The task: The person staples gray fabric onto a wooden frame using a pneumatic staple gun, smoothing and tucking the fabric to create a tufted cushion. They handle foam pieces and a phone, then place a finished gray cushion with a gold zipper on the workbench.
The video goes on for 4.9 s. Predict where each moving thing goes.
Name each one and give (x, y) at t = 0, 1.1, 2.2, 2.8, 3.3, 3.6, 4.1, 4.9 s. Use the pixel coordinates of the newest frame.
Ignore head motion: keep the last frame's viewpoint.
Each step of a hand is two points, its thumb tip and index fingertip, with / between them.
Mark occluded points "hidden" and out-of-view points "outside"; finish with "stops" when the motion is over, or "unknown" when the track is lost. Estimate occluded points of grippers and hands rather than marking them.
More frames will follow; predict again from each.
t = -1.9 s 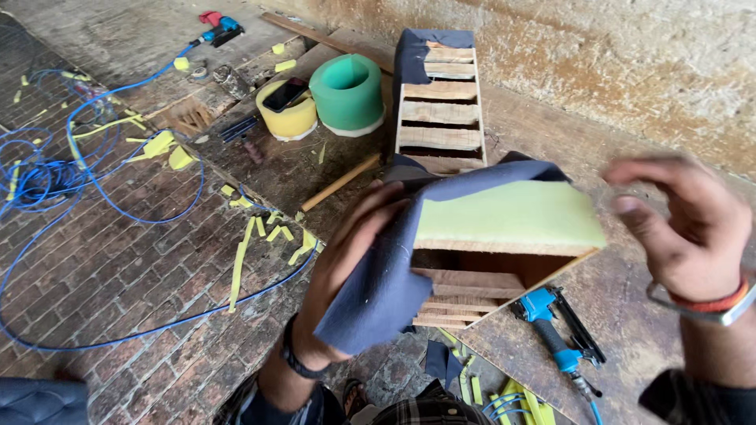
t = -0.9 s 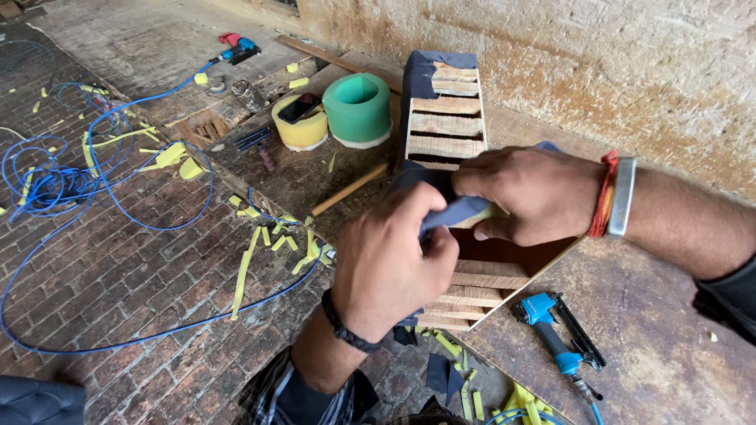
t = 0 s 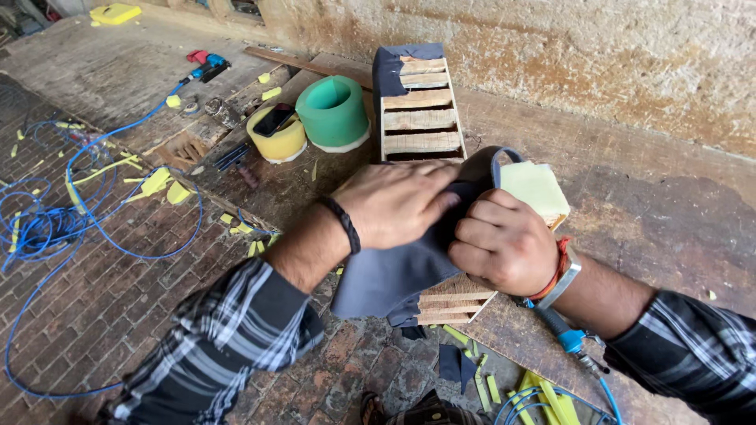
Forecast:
blue pneumatic staple gun: (558, 327) (545, 294) (529, 304) (523, 292) (503, 303) (480, 300) (451, 300) (505, 302)
wooden frame with gray tufted fabric: (437, 213) (448, 221) (447, 231) (439, 219) (439, 213) (438, 215) (433, 218) (439, 215)
left hand: (447, 200)/(450, 169) (453, 223)/(502, 167) (471, 210)/(537, 174) (411, 274)/(423, 258) (426, 287)/(425, 264) (425, 286)/(424, 266) (416, 285)/(415, 273) (378, 279)/(353, 245)
right hand: (471, 266)/(462, 253) (533, 306)/(555, 281) (489, 331)/(506, 309) (474, 321)/(488, 303) (458, 331)/(470, 313) (437, 329)/(451, 312) (431, 332)/(447, 333) (476, 339)/(488, 329)

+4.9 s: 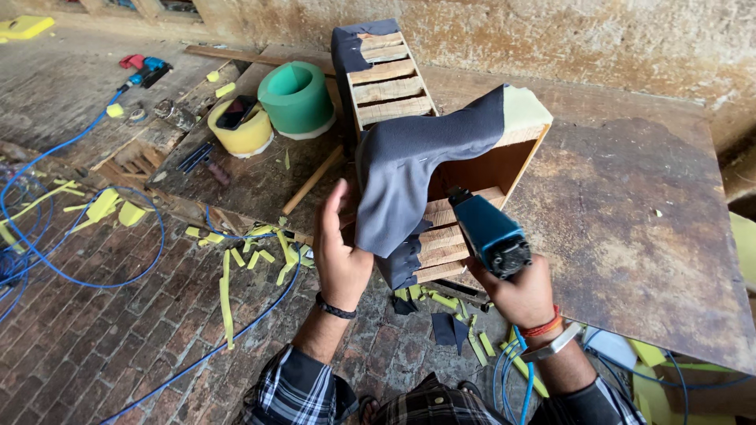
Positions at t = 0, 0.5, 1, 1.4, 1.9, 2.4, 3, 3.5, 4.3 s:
blue pneumatic staple gun: (488, 233) (451, 243) (459, 253) (506, 255) (443, 240) (458, 242) (447, 240) (519, 243) (513, 245)
left hand: (375, 224)/(347, 193) (403, 225)/(413, 212) (433, 198)/(439, 183) (434, 187)/(434, 171) (437, 198)/(432, 177) (443, 202)/(427, 203) (443, 206)/(423, 194) (425, 198)/(425, 178) (415, 134)/(399, 105)
right hand: (469, 266)/(478, 256) (447, 271)/(453, 262) (442, 271)/(451, 267) (477, 278)/(488, 276) (448, 273)/(456, 206) (449, 270)/(463, 239) (442, 268)/(455, 230) (491, 272)/(500, 258) (507, 264)/(514, 232)

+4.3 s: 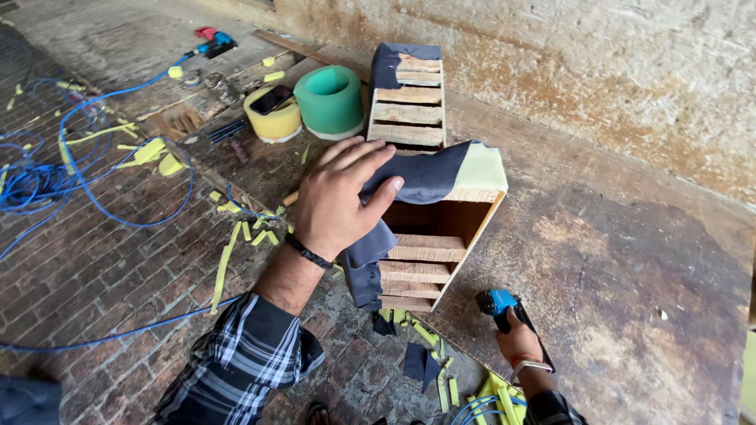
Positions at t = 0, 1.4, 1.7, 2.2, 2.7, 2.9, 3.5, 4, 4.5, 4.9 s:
blue pneumatic staple gun: (502, 309) hidden hidden hidden hidden hidden hidden hidden (514, 397) (514, 397)
wooden frame with gray tufted fabric: (416, 189) (290, 82) (290, 82) (290, 82) (290, 82) (290, 82) (354, 193) (392, 180) (410, 201) (413, 209)
left hand: (397, 181)/(389, 148) (242, 216)/(250, 214) (228, 184)/(234, 183) (243, 165)/(250, 166) (288, 209)/(295, 214) (284, 233)/(293, 238) (358, 312)/(373, 207) (497, 330)/(580, 272) (467, 359)/(521, 341) (509, 321)/(507, 318)
right hand: (490, 327)/(508, 296) (299, 229)/(302, 227) (276, 199)/(278, 196) (276, 181)/(283, 180) (291, 253)/(304, 254) (320, 306)/(331, 309) (369, 316)/(411, 326) (407, 284)/(435, 295) (373, 308)/(394, 307) (427, 377)/(431, 367)

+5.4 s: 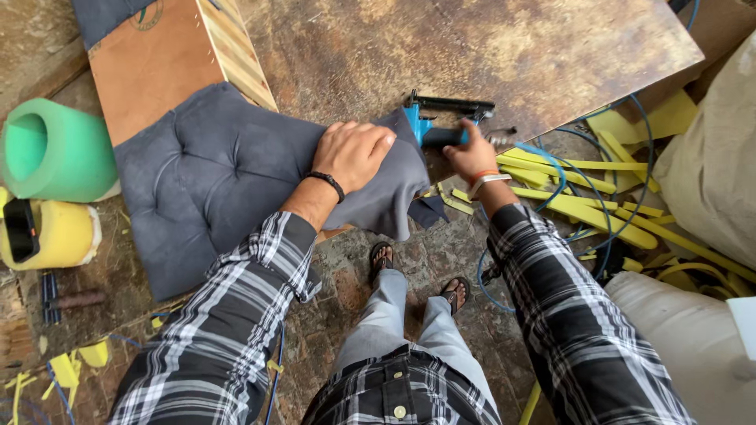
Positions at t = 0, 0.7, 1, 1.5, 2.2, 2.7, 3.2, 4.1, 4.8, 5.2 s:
blue pneumatic staple gun: (439, 124) (453, 124) (453, 124) (453, 124) (444, 114) (484, 166) (447, 235) (459, 236) (460, 254) (427, 252)
wooden frame with gray tufted fabric: (207, 136) (216, 143) (217, 140) (224, 140) (213, 140) (215, 138) (218, 150) (218, 147) (220, 146) (225, 140)
left hand: (388, 138)/(387, 138) (403, 180)/(419, 141) (405, 203)/(421, 146) (415, 197)/(414, 149) (422, 191)/(415, 144) (427, 189)/(419, 142) (419, 182)/(420, 134) (418, 177)/(425, 132) (422, 189)/(419, 136) (406, 162)/(417, 137)
right hand: (440, 145)/(459, 110) (404, 218)/(396, 205) (402, 209)/(401, 201) (400, 191)/(396, 189) (448, 132)/(450, 91) (476, 192)/(484, 164) (466, 254)/(451, 210) (479, 247)/(461, 208) (469, 242)/(446, 229) (441, 240)/(416, 226)

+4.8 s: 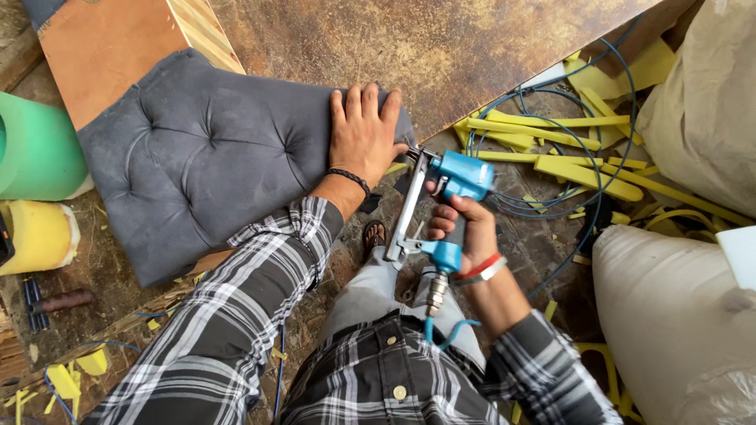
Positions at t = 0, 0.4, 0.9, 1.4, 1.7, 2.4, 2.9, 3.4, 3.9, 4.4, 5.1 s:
blue pneumatic staple gun: (446, 201) (413, 205) (409, 199) (389, 215) (385, 215) (384, 205) (386, 194) (414, 219) (406, 197) (415, 212) (400, 177)
left hand: (404, 148)/(395, 90) (385, 120)/(394, 92) (349, 144)/(348, 97) (351, 178)/(358, 123) (342, 184)/(357, 126) (335, 187)/(347, 129) (336, 187)/(348, 125) (377, 136)/(380, 94) (404, 117)/(399, 81) (409, 121)/(404, 82) (399, 103)/(390, 71)
right hand: (455, 196)/(432, 185) (428, 198)/(401, 187) (426, 190)/(400, 185) (400, 205)/(371, 202) (394, 201)/(369, 201) (384, 208)/(365, 209) (382, 199)/(371, 201) (429, 247)/(423, 198) (431, 221)/(420, 170) (432, 240)/(438, 185) (415, 200)/(419, 149)

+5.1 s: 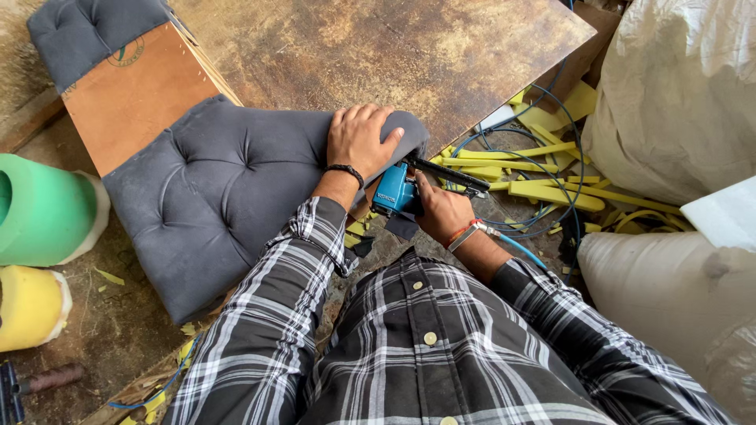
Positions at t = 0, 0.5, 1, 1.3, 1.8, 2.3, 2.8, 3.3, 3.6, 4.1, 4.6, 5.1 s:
blue pneumatic staple gun: (411, 189) (448, 227) (467, 199) (441, 149) (432, 101) (377, 56) stops
wooden frame with gray tufted fabric: (201, 153) (203, 150) (189, 146) (177, 136) (176, 135) (157, 135) (134, 144) (152, 142) (163, 145) (151, 144) stops
left hand: (400, 131)/(388, 108) (394, 133)/(386, 108) (394, 181)/(376, 132) (355, 182)/(326, 144) (357, 138)/(323, 106) (316, 122)/(293, 117) (340, 150)/(298, 139) (317, 203)/(288, 190) (270, 242)/(258, 240) (247, 222)/(209, 220) (206, 204)/(200, 209) (203, 202)/(202, 207)
right hand: (420, 218)/(418, 171) (452, 252)/(456, 222) (466, 227)/(472, 206) (451, 174)/(452, 145) (441, 127)/(441, 96) (383, 89)/(370, 64) (332, 119)/(318, 115) (312, 171)/(281, 150) (309, 186)/(280, 153) (227, 207)/(193, 192) (201, 193)/(192, 193) (209, 183)/(200, 177)

